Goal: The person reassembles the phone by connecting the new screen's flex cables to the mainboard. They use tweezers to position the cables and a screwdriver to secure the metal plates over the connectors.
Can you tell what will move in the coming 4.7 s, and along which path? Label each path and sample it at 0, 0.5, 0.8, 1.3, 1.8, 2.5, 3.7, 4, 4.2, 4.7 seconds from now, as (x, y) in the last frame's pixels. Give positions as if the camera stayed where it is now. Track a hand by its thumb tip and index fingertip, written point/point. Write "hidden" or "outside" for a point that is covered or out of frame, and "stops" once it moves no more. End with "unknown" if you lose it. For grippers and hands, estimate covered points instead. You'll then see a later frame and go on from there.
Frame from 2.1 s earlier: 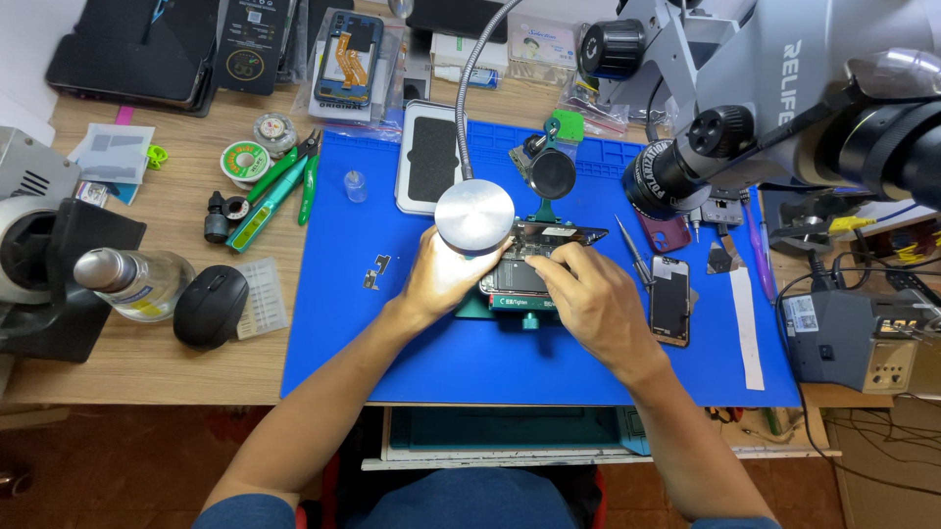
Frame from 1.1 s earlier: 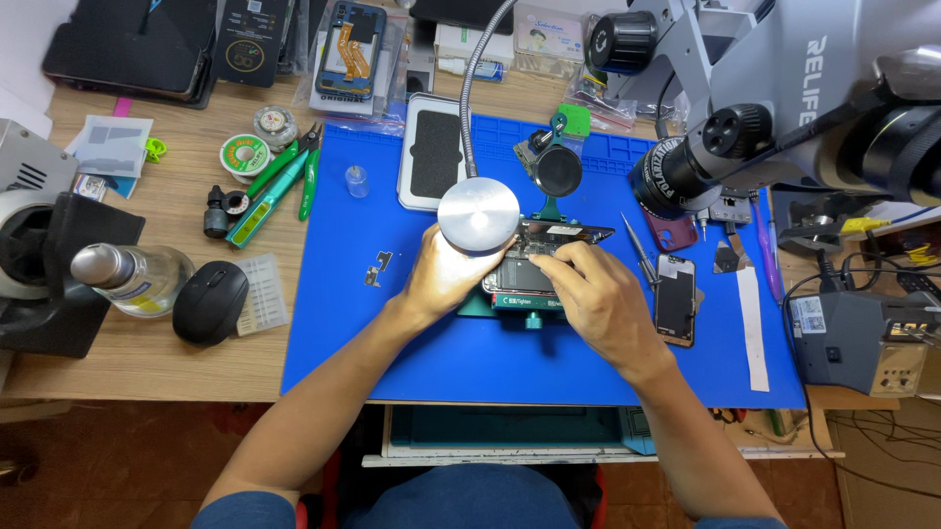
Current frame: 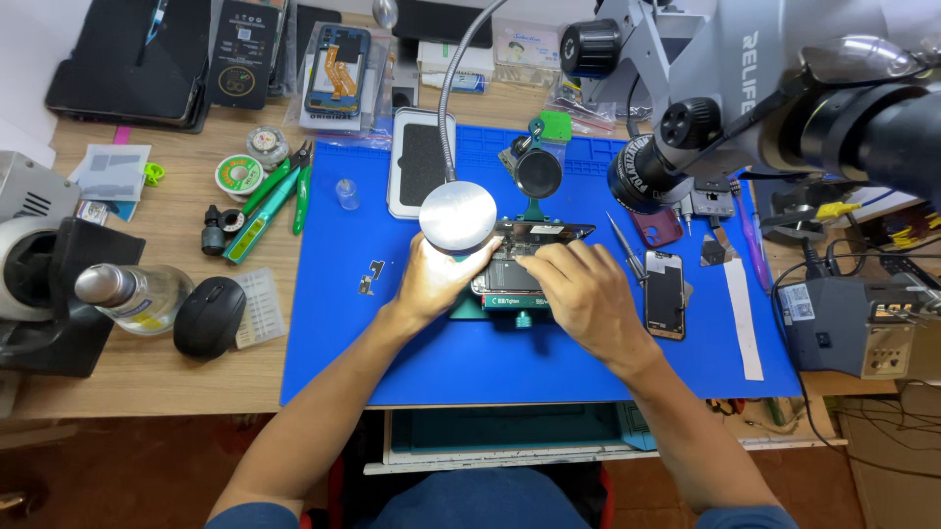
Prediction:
left hand: (503, 247)/(478, 220) (504, 241)/(504, 215) stops
right hand: (535, 264)/(526, 264) (579, 252)/(596, 207) (559, 239)/(557, 215) (553, 241)/(554, 222) (553, 239)/(552, 220) (555, 237)/(554, 219) (556, 235)/(554, 218) (557, 236)/(556, 219) (556, 239)/(555, 219) (565, 237)/(560, 216)

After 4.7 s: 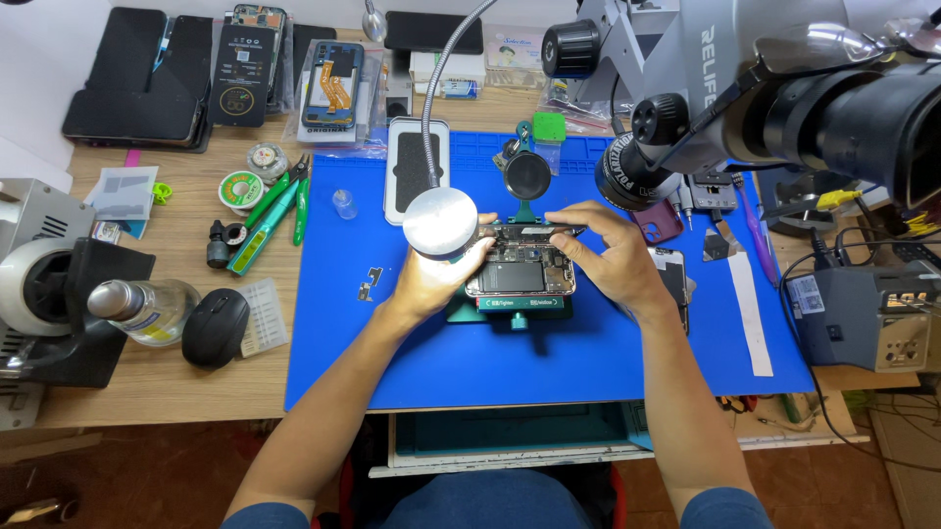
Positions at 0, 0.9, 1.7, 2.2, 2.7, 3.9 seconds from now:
dark L-shaped metal connector plate: (373, 275) (373, 275) (373, 275) (373, 275) (373, 275) (460, 299)
left hand: (491, 242)/(495, 218) (357, 293)/(357, 276) (360, 306)/(357, 300) (371, 301)/(359, 296) (344, 288)/(340, 281) (457, 304)/(453, 283)
right hand: (553, 236)/(547, 215) (571, 262)/(584, 224) (578, 259)/(589, 227) (577, 257)/(588, 225) (582, 256)/(593, 225) (595, 287)/(595, 282)

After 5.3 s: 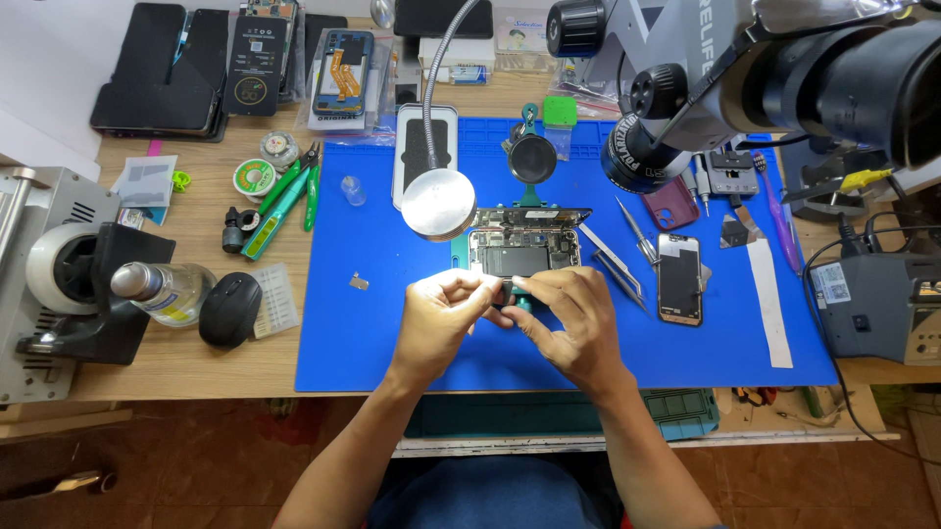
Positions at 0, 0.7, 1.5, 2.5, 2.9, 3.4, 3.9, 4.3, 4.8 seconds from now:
dark L-shaped metal connector plate: (507, 284) (511, 278) (517, 278) (510, 249) (506, 240) stops
left hand: (498, 282)/(502, 281) (492, 284)/(500, 274) (500, 277)/(504, 280) (506, 255)/(504, 254) (474, 246)/(483, 237) (473, 249)/(480, 239) (490, 253)/(499, 243) stops
right hand: (509, 305)/(518, 283) (515, 285)/(528, 271) (513, 290)/(533, 279) (523, 252)/(521, 248) (520, 241)/(518, 241) (518, 238)/(518, 234) (515, 238)/(517, 232) (519, 238)/(521, 232) (523, 240)/(524, 235)

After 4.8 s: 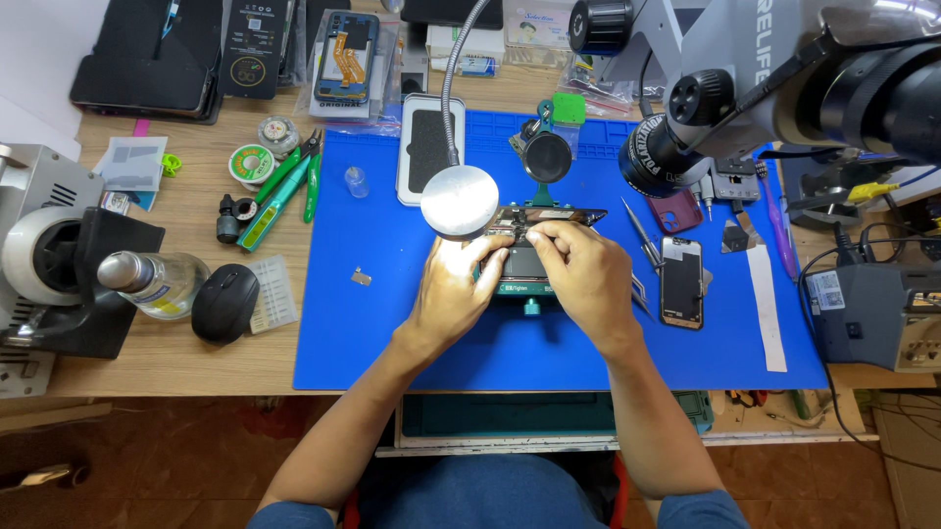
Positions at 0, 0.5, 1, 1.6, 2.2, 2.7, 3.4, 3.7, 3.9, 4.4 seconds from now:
left hand: (507, 250)/(514, 238) (502, 251)/(512, 237) (524, 268)/(524, 244) (508, 261)/(507, 238) (498, 255)/(500, 237) (493, 256)/(498, 238) (496, 256)/(505, 239) (497, 256)/(513, 242) (496, 256)/(511, 240) (516, 265)/(521, 245)

